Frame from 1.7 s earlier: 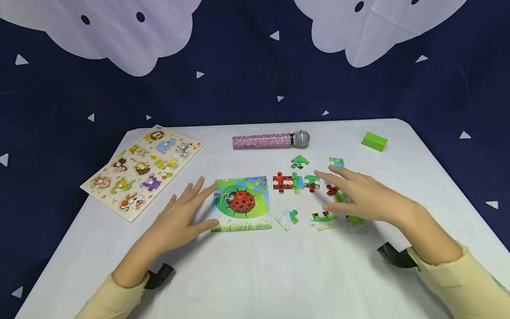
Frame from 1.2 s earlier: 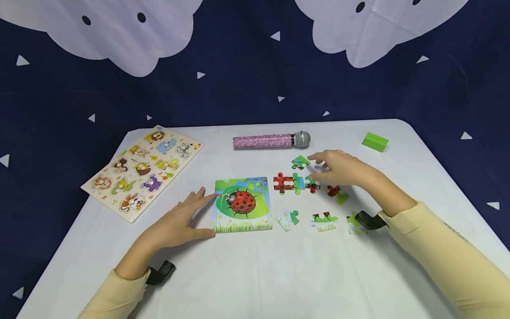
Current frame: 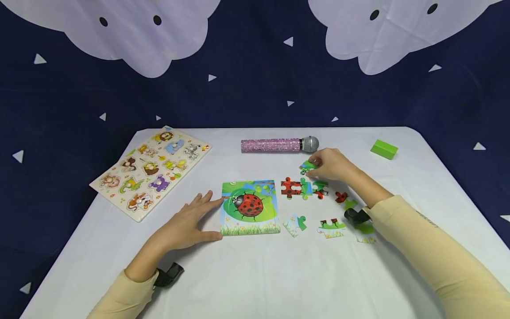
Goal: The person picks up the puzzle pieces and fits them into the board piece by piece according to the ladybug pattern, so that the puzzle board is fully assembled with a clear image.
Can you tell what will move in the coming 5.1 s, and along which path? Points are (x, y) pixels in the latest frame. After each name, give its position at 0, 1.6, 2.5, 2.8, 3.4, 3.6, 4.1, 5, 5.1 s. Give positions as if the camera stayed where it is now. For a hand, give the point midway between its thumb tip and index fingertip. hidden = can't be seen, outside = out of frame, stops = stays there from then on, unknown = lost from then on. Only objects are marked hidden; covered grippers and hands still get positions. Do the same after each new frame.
green corner puzzle piece with ladybug eyes: (308, 167) (256, 179) (237, 191) (235, 191) stops
right hand: (309, 168) (258, 179) (238, 190) (236, 192) (233, 195) (233, 195) (234, 195) (257, 179) (264, 178)

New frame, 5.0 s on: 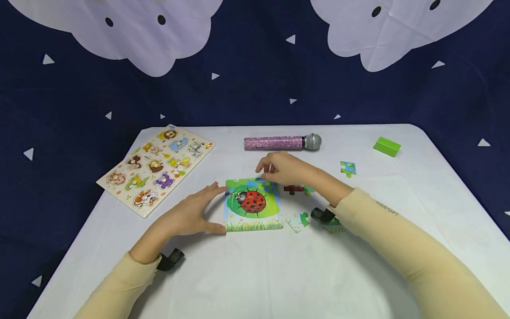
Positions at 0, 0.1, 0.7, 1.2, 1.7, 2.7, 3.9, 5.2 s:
green and blue edge puzzle piece: hidden hidden (308, 185) (308, 185) (308, 185) (308, 185) (302, 178) (298, 175)
right hand: (260, 176) (267, 175) (307, 168) (317, 170) (308, 177) (319, 179) (307, 178) (304, 178)

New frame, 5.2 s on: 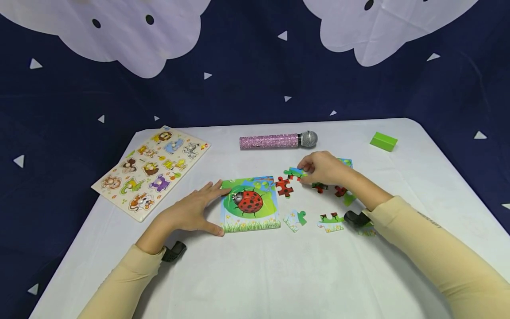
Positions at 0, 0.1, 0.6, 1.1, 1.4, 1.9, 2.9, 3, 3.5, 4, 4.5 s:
green and blue edge puzzle piece: (295, 173) (295, 173) (295, 172) (295, 171) (291, 168) (263, 180) (254, 185) (253, 185) stops
right hand: (301, 177) (301, 177) (301, 177) (301, 175) (296, 172) (267, 182) (251, 191) stops

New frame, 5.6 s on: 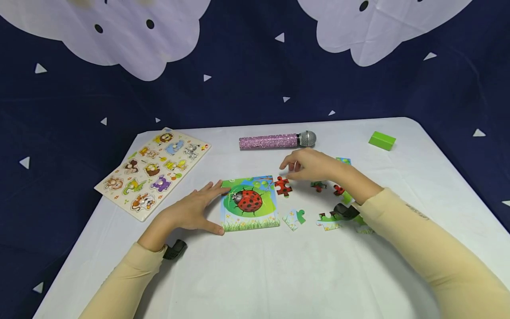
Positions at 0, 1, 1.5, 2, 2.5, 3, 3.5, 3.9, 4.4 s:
blue and lime corner puzzle piece: (344, 161) (344, 161) (344, 163) (344, 163) (343, 165) (317, 165) (290, 174) (274, 181) (264, 185)
right hand: (285, 174) (339, 160) (344, 164) (344, 165) (344, 166) (322, 166) (294, 176) (278, 182) (267, 187)

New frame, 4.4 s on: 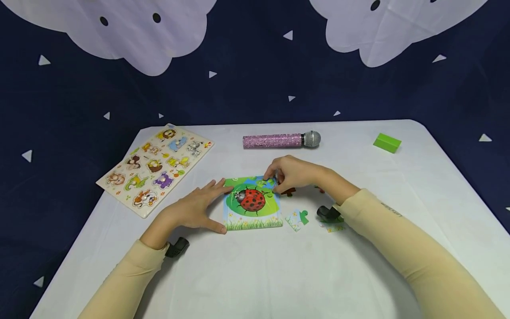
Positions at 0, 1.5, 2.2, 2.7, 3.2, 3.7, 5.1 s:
right hand: (270, 187) (266, 187) (267, 188) (264, 190) (261, 191) (261, 191) (293, 173)

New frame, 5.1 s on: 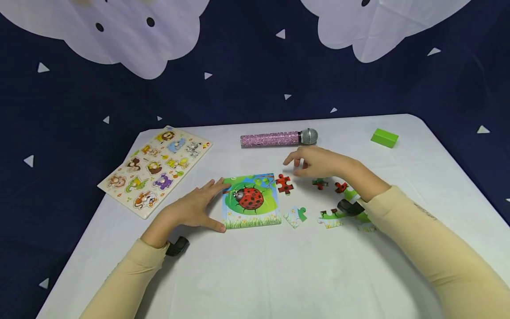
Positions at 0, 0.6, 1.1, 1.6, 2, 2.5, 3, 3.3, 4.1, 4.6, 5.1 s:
green puzzle piece with red and black patch: (320, 183) (320, 183) (320, 179) (318, 179) (315, 177) (314, 176) (314, 176) (313, 176) (290, 179) (270, 184) (255, 189)
right hand: (290, 170) (301, 172) (317, 181) (319, 181) (316, 173) (314, 179) (314, 179) (315, 180) (292, 181) (273, 187) (260, 192)

